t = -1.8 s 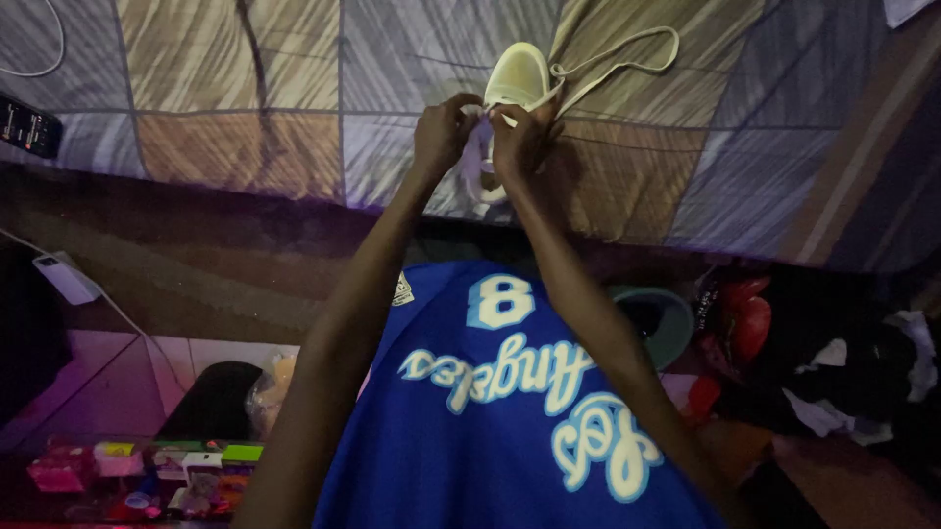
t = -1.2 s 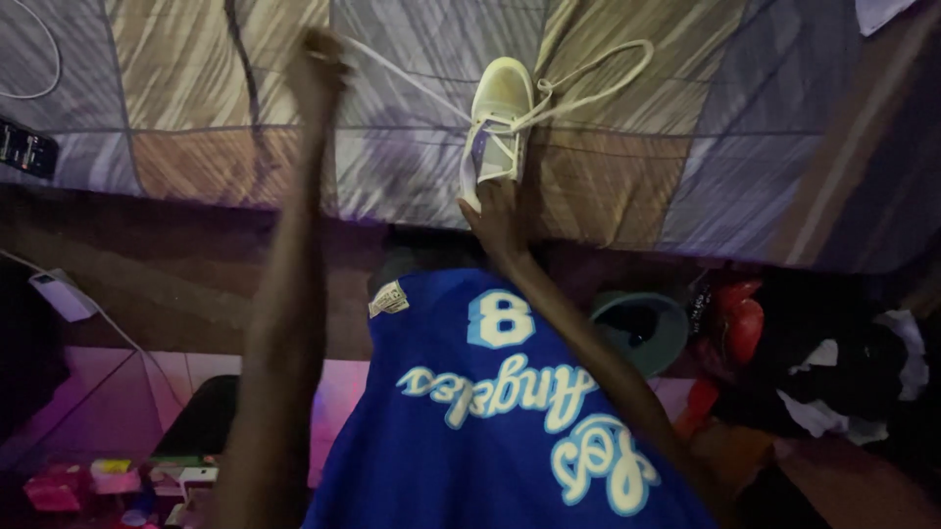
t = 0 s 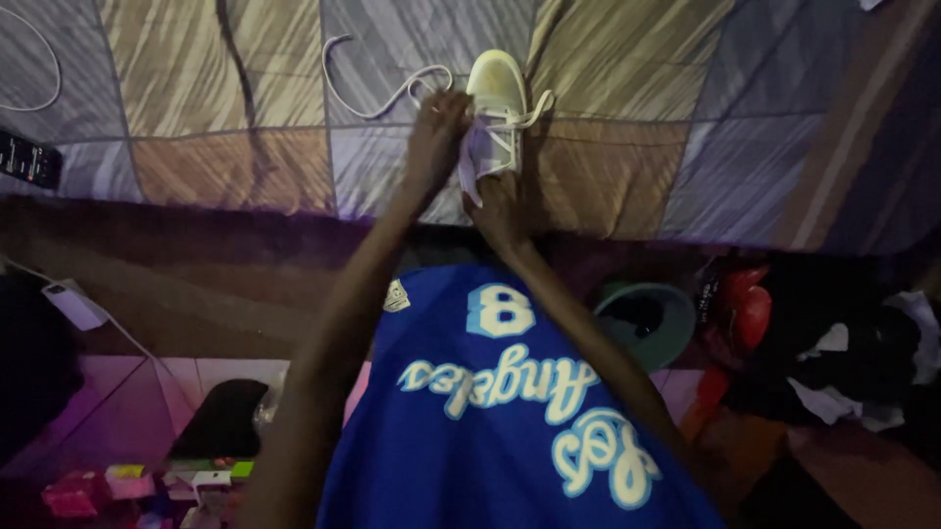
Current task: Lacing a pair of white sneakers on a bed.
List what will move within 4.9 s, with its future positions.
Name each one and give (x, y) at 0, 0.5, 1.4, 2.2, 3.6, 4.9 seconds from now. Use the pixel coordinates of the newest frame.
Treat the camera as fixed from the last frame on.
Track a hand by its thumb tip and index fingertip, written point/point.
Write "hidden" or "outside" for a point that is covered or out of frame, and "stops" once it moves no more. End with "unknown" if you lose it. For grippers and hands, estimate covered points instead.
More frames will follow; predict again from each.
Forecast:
white sneaker: (494, 125) (490, 122) (490, 122) (481, 125) (516, 240) (516, 240)
white shoelace: (434, 88) (403, 106) (380, 115) (384, 117) (448, 161) (469, 171)
left hand: (465, 122)/(467, 101) (361, 108)/(355, 106) (425, 134)/(421, 111) (451, 120)/(456, 136) (445, 178)/(437, 178) (460, 184)/(437, 183)
right hand: (464, 194)/(479, 191) (464, 193)/(480, 188) (464, 191)/(478, 185) (461, 200)/(476, 195) (512, 158)/(522, 150) (512, 165)/(507, 151)

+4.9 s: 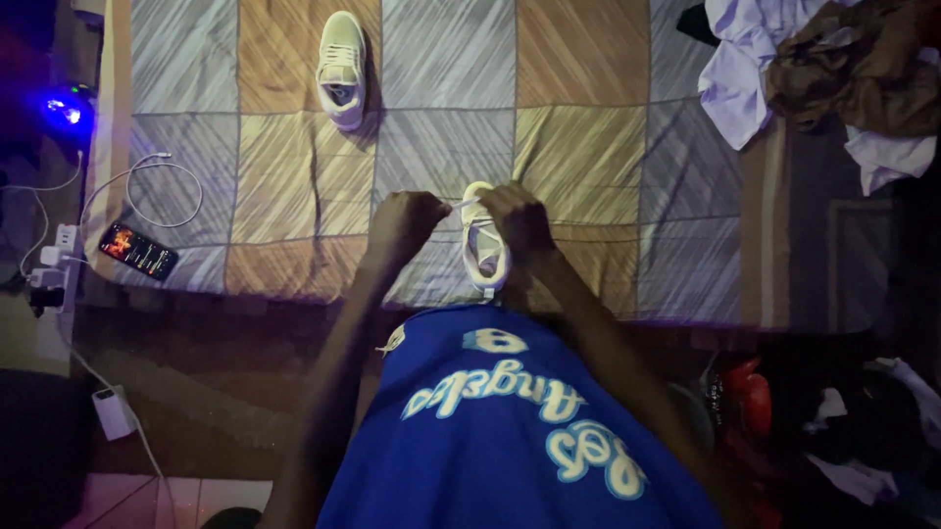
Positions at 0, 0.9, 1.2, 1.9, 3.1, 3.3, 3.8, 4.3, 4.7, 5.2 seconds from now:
white sneaker: (484, 237) (484, 237) (484, 237) (484, 237) (490, 243) (489, 260) stops
white shoelace: (456, 207) (479, 208) (489, 206) (471, 202) (505, 222) (496, 233) (497, 230) (497, 229) (488, 232) (488, 232)
left hand: (449, 210)/(435, 217) (468, 208)/(466, 204) (450, 208)/(455, 202) (453, 196)/(468, 167) (500, 222)/(500, 206) (494, 259)/(493, 255) (493, 249)/(493, 250) (497, 260)/(493, 257) (490, 254)/(488, 252) (485, 255)/(484, 252)
right hand: (485, 207)/(481, 196) (493, 204)/(495, 197) (526, 198)/(526, 196) (491, 210)/(504, 177) (524, 248)/(524, 250) (511, 257)/(514, 259) (508, 255)/(511, 256) (507, 267)/(515, 265) stops

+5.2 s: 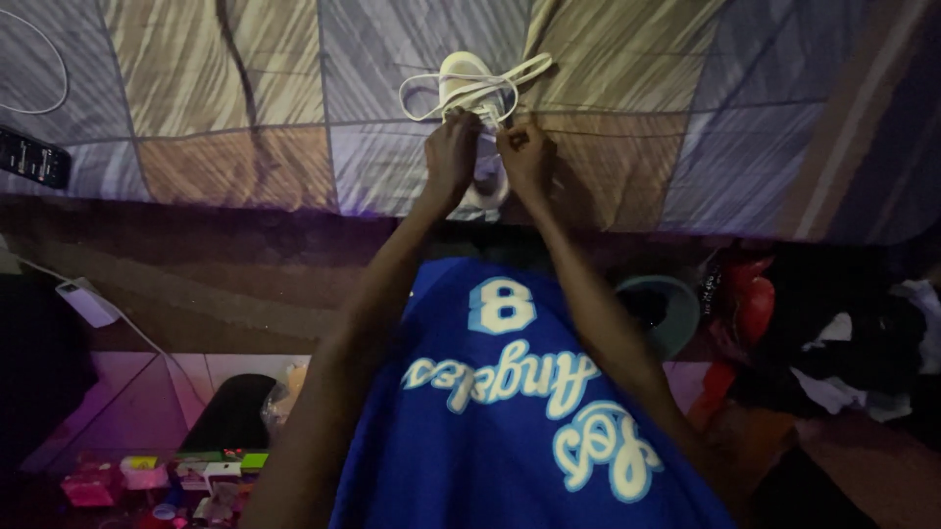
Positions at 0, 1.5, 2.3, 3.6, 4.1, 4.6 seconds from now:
white shoelace: (482, 88) (484, 97) (506, 95) (485, 113) (474, 108) (430, 133)
left hand: (477, 127)/(476, 123) (484, 149)/(486, 128) (473, 121)/(471, 119) (484, 143)/(474, 124) (457, 137)/(452, 122) (381, 142)/(377, 141)

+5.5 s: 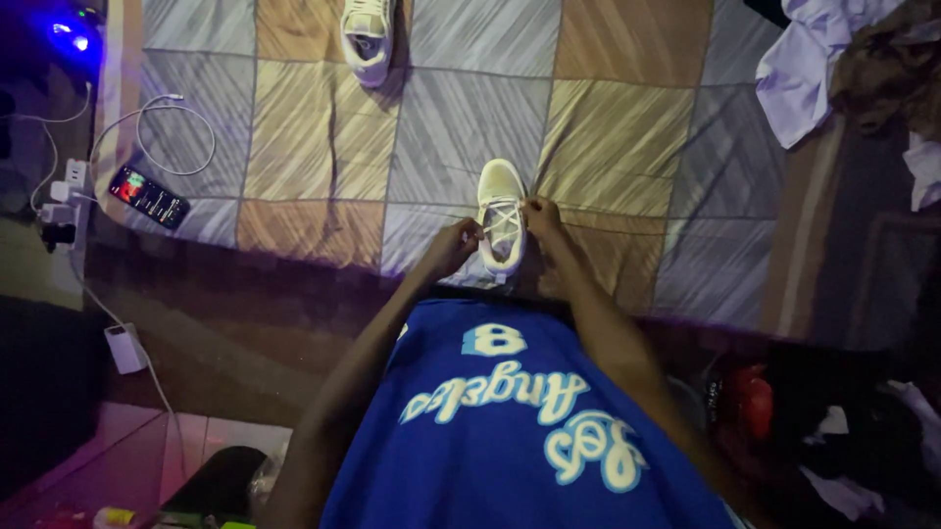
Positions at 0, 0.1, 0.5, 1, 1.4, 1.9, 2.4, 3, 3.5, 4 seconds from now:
white shoelace: (494, 220) (494, 221) (494, 217) (483, 223) (471, 215) (466, 219) (510, 202) (522, 197) (558, 200) (565, 192)
left hand: (478, 240)/(480, 236) (476, 241)/(477, 238) (471, 239)/(471, 238) (458, 234)/(455, 226) (441, 226)/(439, 222) (426, 236)/(423, 229) (517, 180)/(518, 179) (545, 144)/(538, 149) (510, 222)/(509, 204) (455, 192)/(449, 192)
right hand: (517, 201)/(518, 204) (517, 201)/(520, 202) (521, 202)/(519, 210) (506, 209)/(529, 205) (514, 213)/(528, 214) (515, 208)/(528, 214) (543, 170)/(507, 180) (525, 229)/(524, 215) (600, 199)/(607, 192) (670, 174)/(673, 170)

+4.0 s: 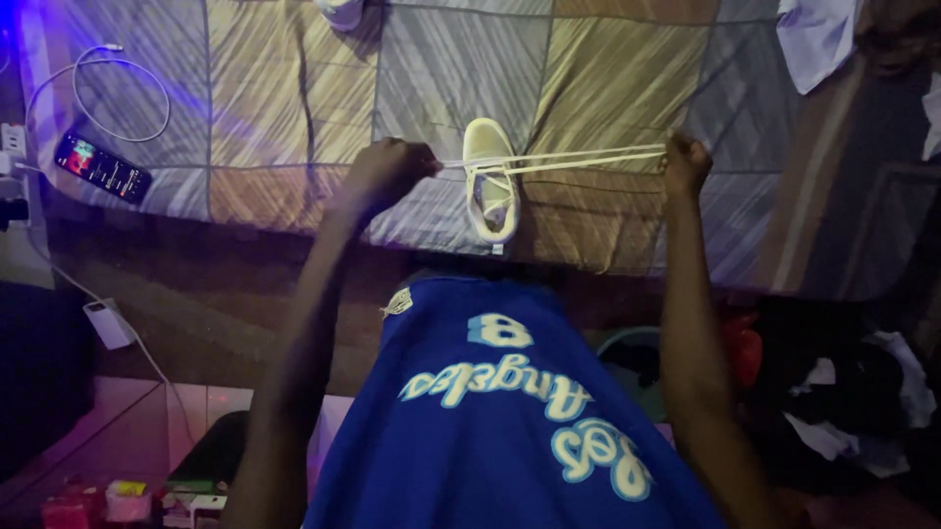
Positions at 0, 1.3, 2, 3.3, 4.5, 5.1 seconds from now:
white shoelace: (556, 160) (548, 157) (548, 158) (496, 175) (437, 172) (455, 183)
left hand: (434, 170)/(428, 168) (472, 177)/(463, 176) (474, 179)/(467, 179) (437, 149)/(435, 160) (391, 164)/(387, 179) (457, 186)/(447, 189)
right hand: (669, 134)/(672, 130) (482, 177)/(484, 183) (477, 178)/(476, 187) (468, 238)/(479, 226) (465, 231)/(479, 221) (471, 197)/(482, 193)

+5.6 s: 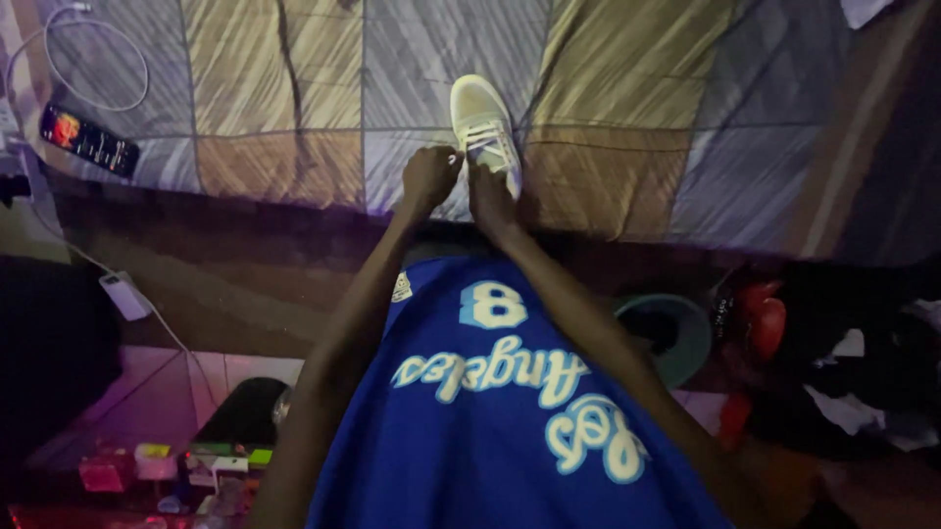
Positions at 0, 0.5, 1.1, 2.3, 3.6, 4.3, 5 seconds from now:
white sneaker: (485, 140) (501, 149) (503, 238) (503, 238) (493, 165) (493, 175) (494, 175)
white shoelace: (462, 150) (462, 145) (509, 156) (487, 131) (446, 108) (468, 150) (538, 171)
left hand: (464, 155)/(456, 159) (460, 124)/(451, 112) (508, 159)/(509, 143) (480, 99)/(479, 59) (501, 179)/(501, 177) (368, 162)/(374, 162) (464, 207)/(455, 208)
right hand: (475, 174)/(476, 176) (474, 178)/(483, 169) (509, 183)/(523, 165) (549, 213)/(550, 208) (506, 178)/(522, 172) (526, 151)/(531, 156) (612, 166)/(598, 168)

